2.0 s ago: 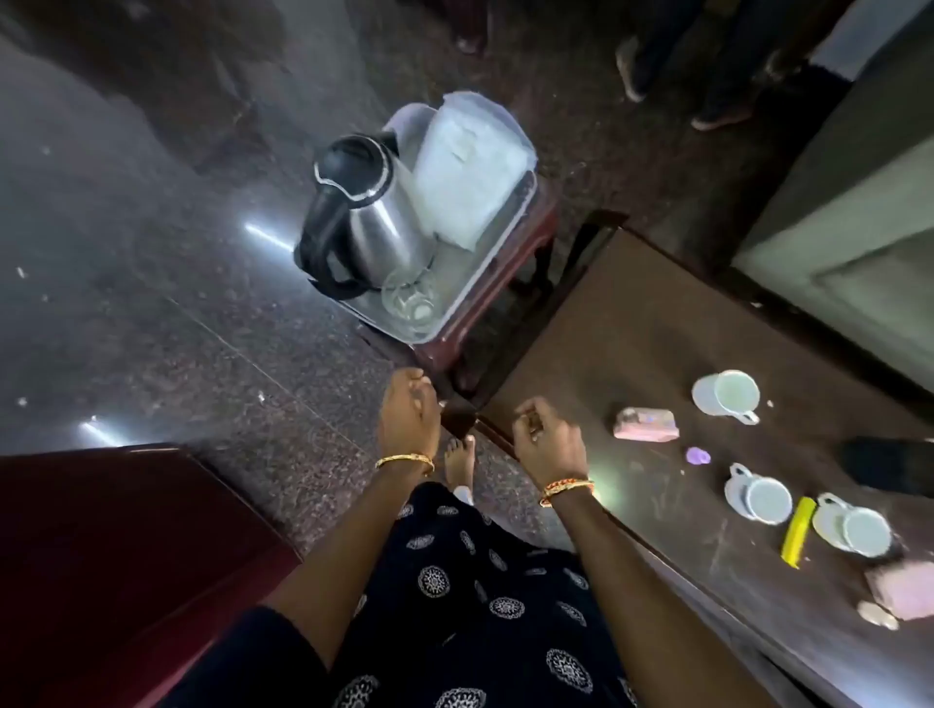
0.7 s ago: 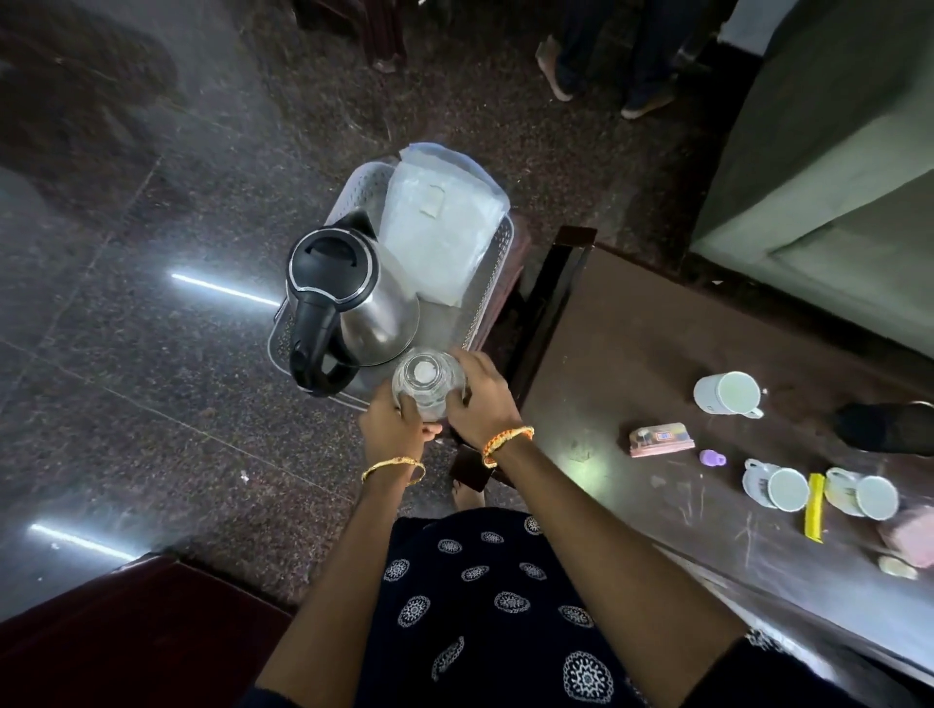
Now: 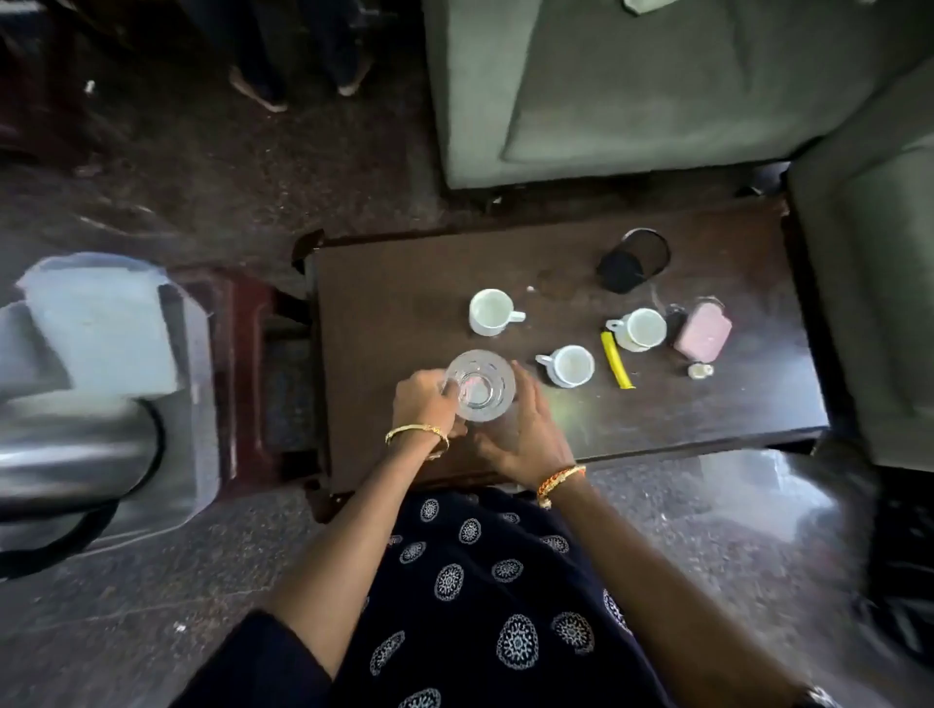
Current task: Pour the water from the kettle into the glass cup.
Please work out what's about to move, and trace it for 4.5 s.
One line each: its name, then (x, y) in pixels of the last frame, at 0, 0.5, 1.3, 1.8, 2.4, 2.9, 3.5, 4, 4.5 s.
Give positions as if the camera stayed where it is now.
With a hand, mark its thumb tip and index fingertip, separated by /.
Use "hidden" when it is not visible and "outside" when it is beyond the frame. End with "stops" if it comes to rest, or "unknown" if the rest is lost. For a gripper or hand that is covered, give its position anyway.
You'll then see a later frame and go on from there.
clear drinking glass: (479, 385) (582, 276) (569, 265) stops
steel kettle with black handle: (70, 464) (70, 464) (70, 464) (70, 464) (70, 464) (105, 432) (110, 428) (253, 416) (570, 367)
left hand: (449, 380)/(457, 391) (568, 266)/(563, 286) (553, 254)/(539, 258) (379, 348)/(386, 357) outside outside/(6, 556) (115, 520)/(141, 523) (140, 493)/(134, 486) (510, 357)/(530, 383)
right hand: (475, 438)/(506, 368) (579, 301)/(604, 258) (563, 288)/(596, 247) (470, 313)/(476, 322) outside/(15, 532) outside/(16, 533) (36, 495)/(45, 494) (238, 461)/(268, 446) (648, 392)/(674, 398)

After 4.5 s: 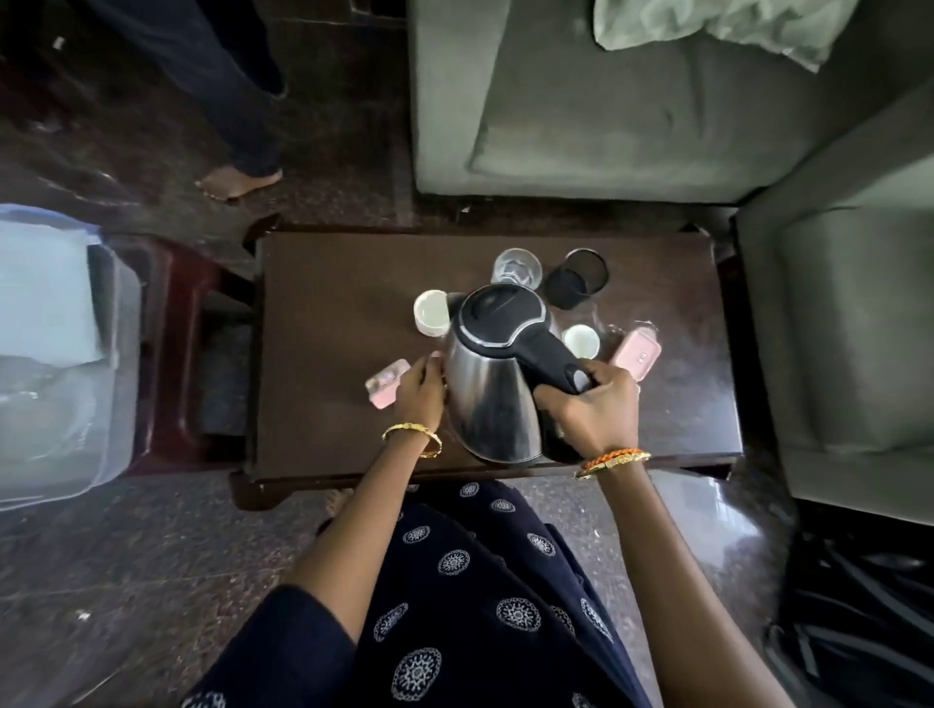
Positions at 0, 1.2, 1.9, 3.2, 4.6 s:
steel kettle with black handle: (501, 372) (569, 344) (579, 348) (592, 350) (594, 348)
left hand: (434, 355)/(449, 381) (513, 313)/(528, 338) (525, 321)/(541, 344) (540, 319)/(553, 354) (535, 307)/(559, 338)
right hand: (542, 394)/(570, 404) (579, 259)/(601, 276) (588, 257)/(613, 256) (605, 261)/(628, 260) (609, 258)/(630, 265)

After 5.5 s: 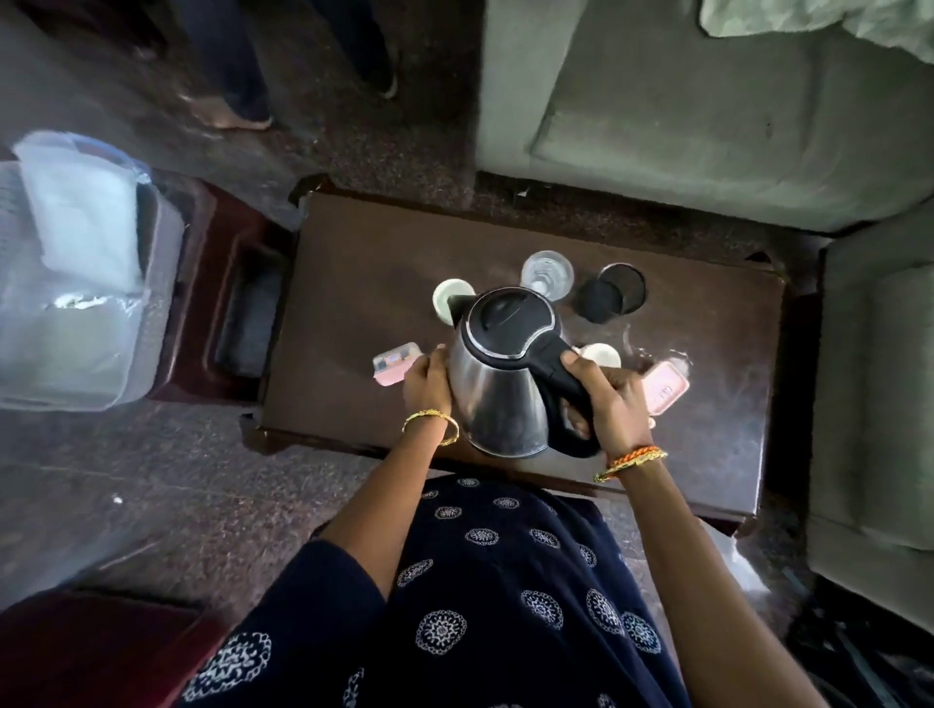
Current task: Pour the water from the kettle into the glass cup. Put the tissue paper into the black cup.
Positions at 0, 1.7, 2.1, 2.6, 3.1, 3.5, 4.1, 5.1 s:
steel kettle with black handle: (506, 371) (33, 304) (59, 309) (46, 303) (28, 319) stops
translucent pouch with blue zip: (83, 207) (83, 207) (83, 207) (83, 207) (83, 207) (76, 198) (134, 276) (382, 408)
left hand: (441, 347)/(455, 367) (28, 410)/(41, 401) (18, 401)/(27, 400) (40, 415)/(72, 418) (39, 225)/(66, 237) (49, 218)/(89, 236) (69, 211)/(123, 254) (376, 395)/(353, 416)
right hand: (564, 352)/(573, 411) outside outside outside (108, 226)/(123, 229) (120, 211)/(137, 208) (190, 317)/(182, 328) (404, 413)/(409, 412)

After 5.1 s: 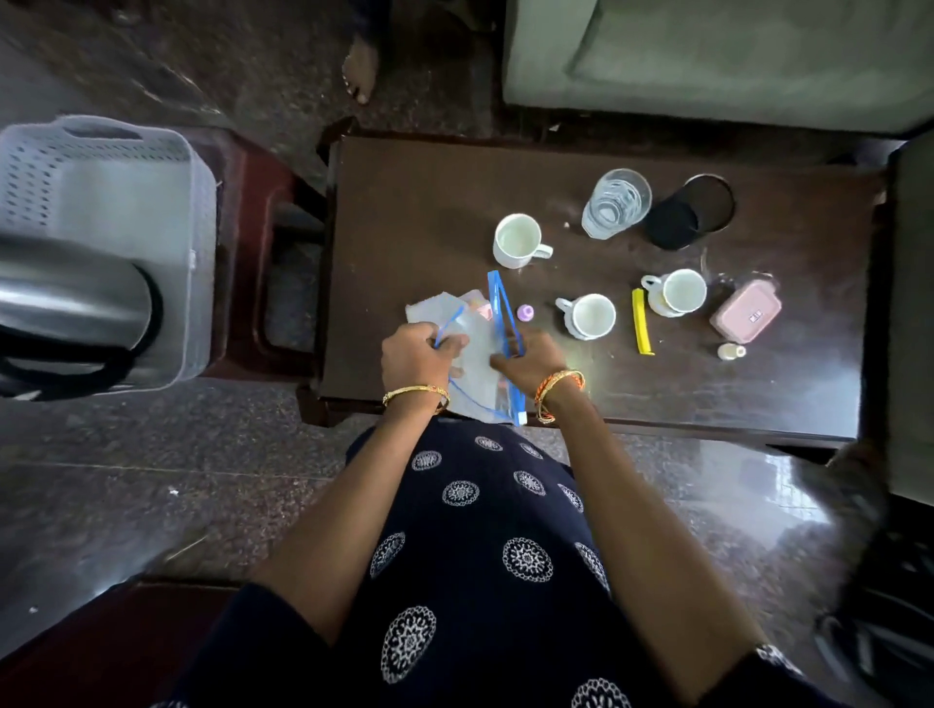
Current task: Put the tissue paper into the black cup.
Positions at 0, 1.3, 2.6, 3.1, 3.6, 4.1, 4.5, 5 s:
translucent pouch with blue zip: (470, 355) (499, 357) (553, 365) (543, 372) (533, 380) (525, 389) stops
white tissue paper stack: hidden hidden (569, 370) (621, 385) (691, 363) (643, 322) (629, 291) (623, 288)
left hand: (463, 341)/(442, 365) (525, 331)/(520, 346) (564, 345)/(548, 329) (553, 373)/(539, 342) (542, 383)/(531, 345) (621, 268)/(644, 282) (607, 292)/(607, 278) (601, 291)/(600, 277)
right hand: (490, 360)/(497, 358) (537, 362)/(548, 353) (599, 360)/(603, 366) (627, 383)/(653, 384) (702, 380)/(712, 362) (648, 335)/(646, 317) (638, 313)/(638, 292) (623, 313)/(629, 294)

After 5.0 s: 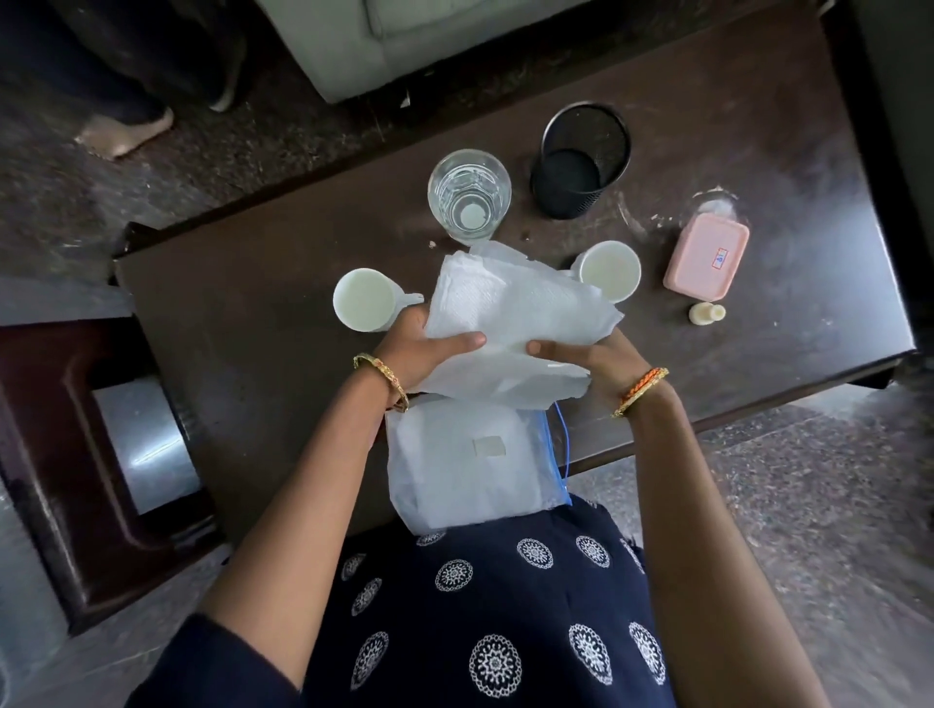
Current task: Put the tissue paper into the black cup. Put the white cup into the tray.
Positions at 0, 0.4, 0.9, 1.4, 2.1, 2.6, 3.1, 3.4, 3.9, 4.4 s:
white tissue paper stack: (514, 324) (589, 233) (633, 75) (586, 99) (589, 131) (599, 124) stops
white cup: (508, 356) (508, 356) (508, 356) (508, 356) (508, 356) (508, 356) (508, 356) (508, 356) (496, 353) (505, 328)
left hand: (488, 338)/(478, 321) (506, 247)/(494, 245) (579, 122)/(552, 106) (557, 124)/(543, 127) (552, 164)/(552, 163) (562, 163)/(550, 161) (543, 254)/(541, 238) (443, 374)/(449, 356) (438, 404)/(425, 391) (495, 440)/(462, 397)
right hand: (531, 353)/(535, 311) (589, 258)/(614, 241) (637, 111)/(643, 109) (626, 138)/(628, 129) (615, 152)/(625, 145) (616, 152)/(628, 157) (653, 275)/(640, 262) (520, 385)/(537, 366) (477, 367)/(508, 320) (486, 344)/(515, 295)

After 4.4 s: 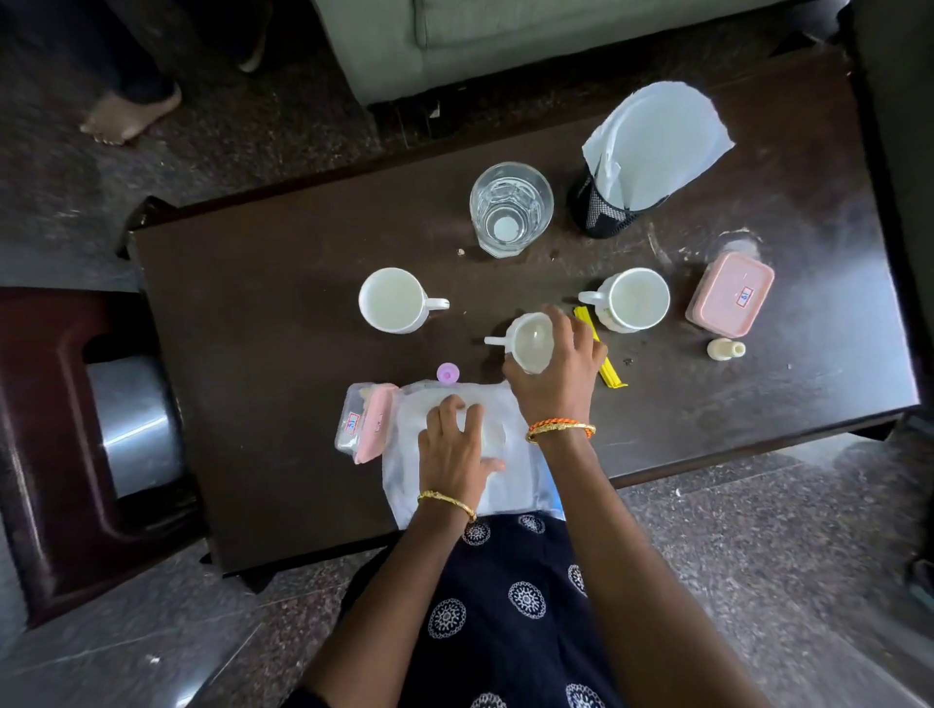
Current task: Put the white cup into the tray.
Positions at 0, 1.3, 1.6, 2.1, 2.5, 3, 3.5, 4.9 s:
white cup: (531, 343) (474, 354) (218, 405) outside outside outside outside hidden
white cup: (633, 299) (602, 315) (358, 332) outside outside outside outside hidden
left hand: (505, 456)/(475, 408) (510, 369)/(458, 323) (270, 415)/(177, 383) outside outside outside outside (358, 314)/(360, 304)
right hand: (510, 357)/(544, 311) (574, 337)/(616, 294) (313, 375)/(343, 292) outside outside outside outside (428, 300)/(432, 309)

